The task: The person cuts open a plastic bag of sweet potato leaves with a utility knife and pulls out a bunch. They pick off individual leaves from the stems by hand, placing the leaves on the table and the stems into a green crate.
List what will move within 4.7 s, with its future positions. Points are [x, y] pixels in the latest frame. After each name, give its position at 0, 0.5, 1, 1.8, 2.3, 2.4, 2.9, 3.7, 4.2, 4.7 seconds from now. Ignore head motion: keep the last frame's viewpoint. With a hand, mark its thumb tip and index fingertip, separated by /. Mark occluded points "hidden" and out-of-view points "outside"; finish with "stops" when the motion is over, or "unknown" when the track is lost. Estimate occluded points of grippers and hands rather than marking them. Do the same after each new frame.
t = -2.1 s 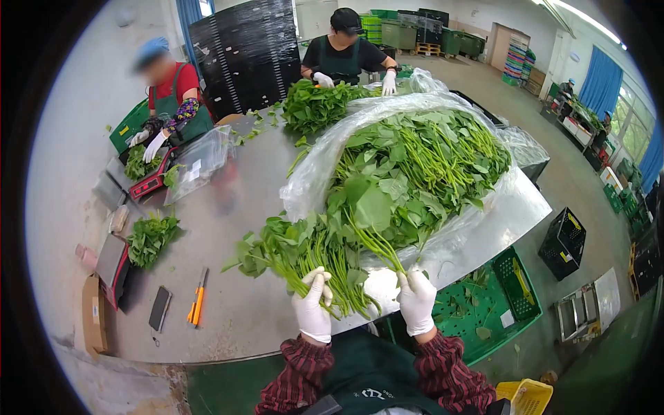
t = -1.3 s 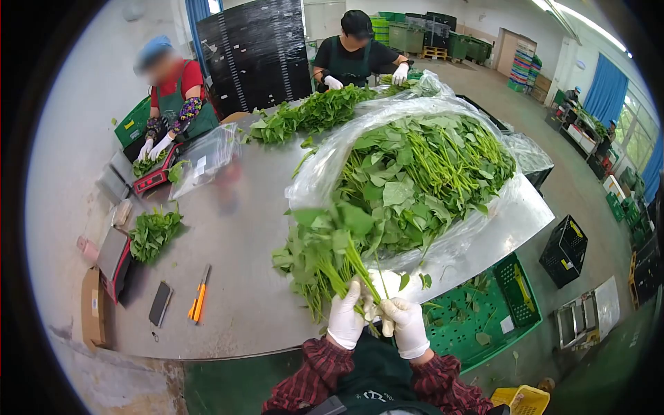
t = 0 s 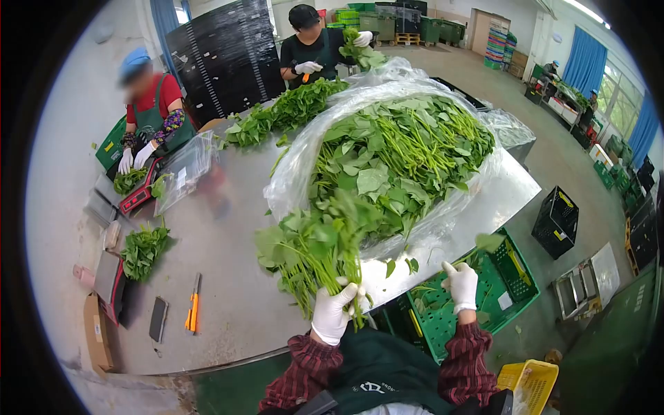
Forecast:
bunch of sweet potato leaves: [316, 254] [337, 263] [326, 253] [336, 263] [324, 248] [330, 248] [335, 255] [345, 262] [356, 265] [354, 259]
left hand: [355, 284]/[358, 284] [372, 296]/[371, 296] [346, 281]/[353, 284] [368, 300]/[366, 298] [337, 288]/[348, 283] [340, 291]/[351, 285] [344, 290]/[354, 294] [360, 293]/[368, 300] [364, 296]/[374, 306] [355, 300]/[361, 307]
right hand: [445, 263]/[446, 272] [377, 289]/[387, 281] [386, 307]/[387, 305] [378, 287]/[384, 282] [371, 304]/[380, 296] [358, 312]/[370, 303] [358, 306]/[371, 308] [376, 277]/[380, 277] [411, 259]/[423, 246] [478, 235]/[481, 245]

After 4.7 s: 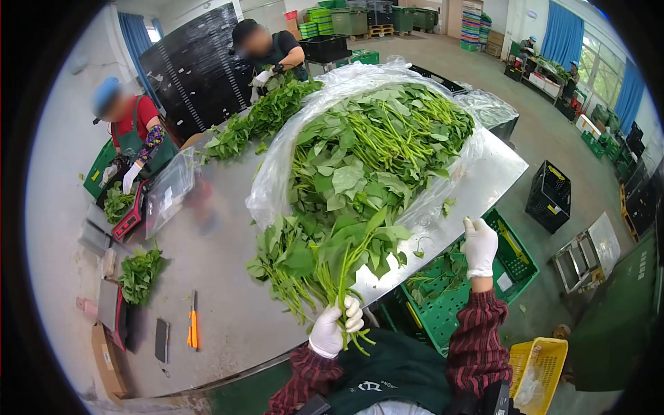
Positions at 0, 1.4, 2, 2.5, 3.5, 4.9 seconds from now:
bunch of sweet potato leaves: [334, 261] [304, 257] [309, 270] [231, 302] [248, 296] [299, 266]
left hand: [339, 302]/[346, 308] [329, 278]/[342, 276] [328, 298]/[342, 296] [258, 305]/[264, 297] [288, 301]/[290, 297] [340, 289]/[341, 290]
right hand: [463, 221]/[468, 231] [377, 292]/[378, 290] [348, 313]/[356, 318] [336, 306]/[350, 301] [352, 294]/[355, 292] [358, 300]/[357, 309]

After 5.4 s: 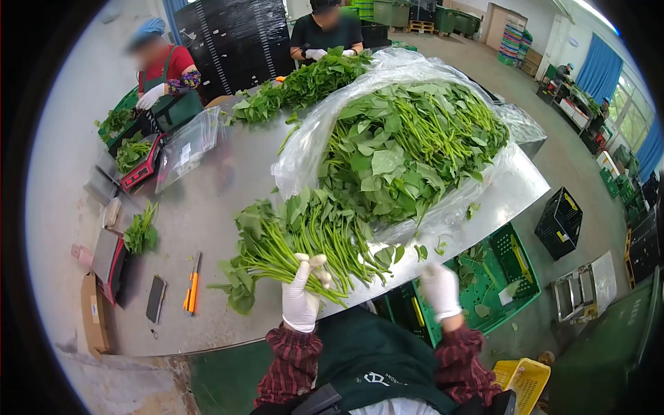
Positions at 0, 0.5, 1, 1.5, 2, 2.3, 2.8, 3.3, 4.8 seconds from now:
bunch of sweet potato leaves: [265, 261] [258, 267] [306, 245] [316, 245] [321, 247] [321, 248] [320, 248] [321, 246] [244, 263]
left hand: [303, 264]/[304, 258] [306, 273]/[304, 269] [360, 268]/[354, 260] [358, 271]/[361, 266] [359, 278]/[360, 272] [363, 281]/[363, 273] [355, 280]/[358, 264] [364, 282]/[361, 273] [279, 268]/[279, 267]
right hand: [422, 270]/[428, 274] [376, 250]/[382, 250] [386, 271]/[388, 272] [414, 268]/[412, 280] [364, 299]/[373, 303] [368, 300]/[377, 299] [364, 303]/[374, 301] [367, 293]/[373, 294] [371, 263]/[380, 269]

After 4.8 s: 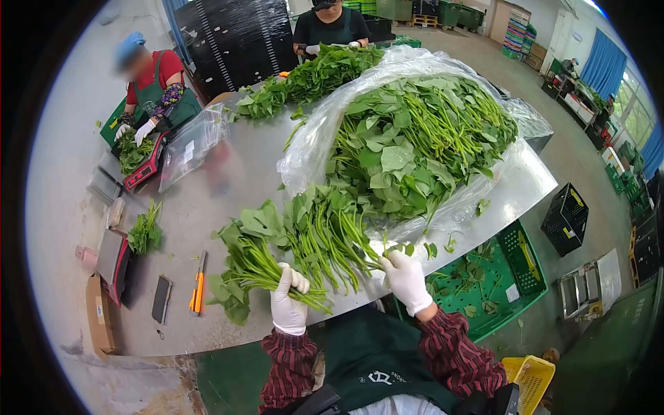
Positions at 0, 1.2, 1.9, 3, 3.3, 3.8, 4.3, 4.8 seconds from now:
bunch of sweet potato leaves: [251, 265] [296, 245] [331, 256] [319, 234] [334, 236] [329, 235] [261, 245] [240, 261]
leafy sweet potato sprig: [353, 228] [361, 220] [414, 228] hidden hidden hidden hidden hidden
left hand: [287, 270]/[287, 268] [353, 258]/[343, 255] [393, 285]/[381, 276] [358, 262]/[358, 251] [378, 276]/[380, 267] [388, 278]/[388, 275] [289, 257]/[291, 248] [281, 268]/[279, 260]
right hand: [381, 262]/[390, 268] [398, 278]/[398, 286] [395, 278]/[394, 272] [491, 267]/[498, 262] [386, 294]/[400, 278] [439, 267]/[440, 278] [443, 274]/[449, 272] [373, 261]/[382, 259]

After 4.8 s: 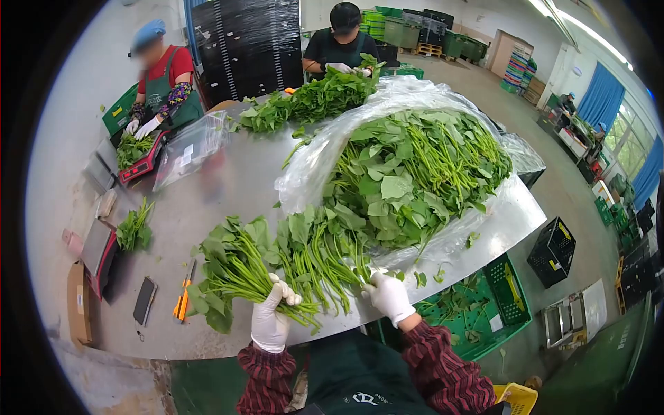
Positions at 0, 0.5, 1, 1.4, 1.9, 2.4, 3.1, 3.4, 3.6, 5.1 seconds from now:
bunch of sweet potato leaves: [237, 275] [288, 263] [330, 261] [333, 266] [343, 271] [349, 272] [345, 273] stops
left hand: [277, 287]/[276, 278] [344, 288]/[337, 280] [379, 297]/[368, 286] [389, 301]/[378, 285] [382, 309]/[375, 288] [384, 314]/[378, 289] [383, 310]/[381, 296] [388, 314]/[381, 298] [382, 311]/[375, 296] [380, 310]/[376, 294]
right hand: [364, 286]/[373, 285] [367, 284]/[375, 285] [378, 304]/[386, 303] [434, 291]/[433, 293] [387, 314]/[399, 311] [390, 319]/[394, 318] [424, 304]/[431, 305] [389, 304]/[400, 304] [381, 320]/[386, 320] [386, 306]/[392, 301]

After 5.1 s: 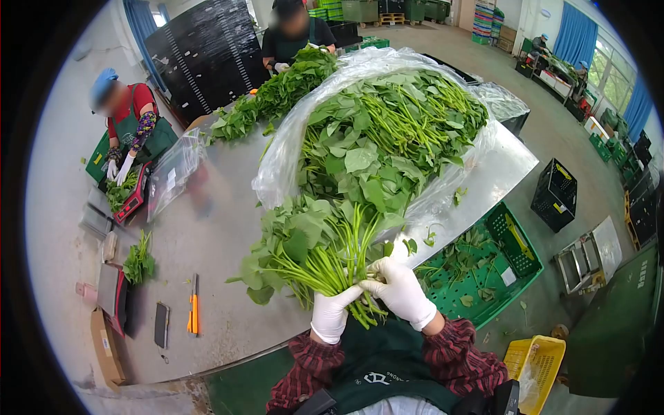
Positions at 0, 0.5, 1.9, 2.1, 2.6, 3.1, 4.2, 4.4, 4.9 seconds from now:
bunch of sweet potato leaves: [316, 259] [312, 258] [254, 272] [246, 273] [262, 269] [280, 251] [238, 273] [246, 274] [260, 271]
leafy sweet potato sprig: hidden hidden hidden [308, 239] [326, 176] [307, 223] hidden hidden hidden
leafy sweet potato sprig: hidden hidden hidden hidden hidden hidden [308, 245] [308, 245] [312, 223]
left hand: [360, 286]/[353, 270] [350, 283]/[345, 268] [293, 284]/[284, 268] [286, 284]/[280, 266] [310, 274]/[304, 264] [335, 279]/[328, 265] [280, 280]/[272, 271] [285, 284]/[277, 274] [307, 280]/[301, 269]
right hand: [364, 281]/[371, 275] [388, 282]/[387, 280] [351, 275]/[361, 272] [353, 264]/[357, 264] [369, 259]/[367, 263] [360, 302]/[365, 304] [384, 275]/[395, 277] [338, 295]/[350, 287] [353, 279]/[351, 291]

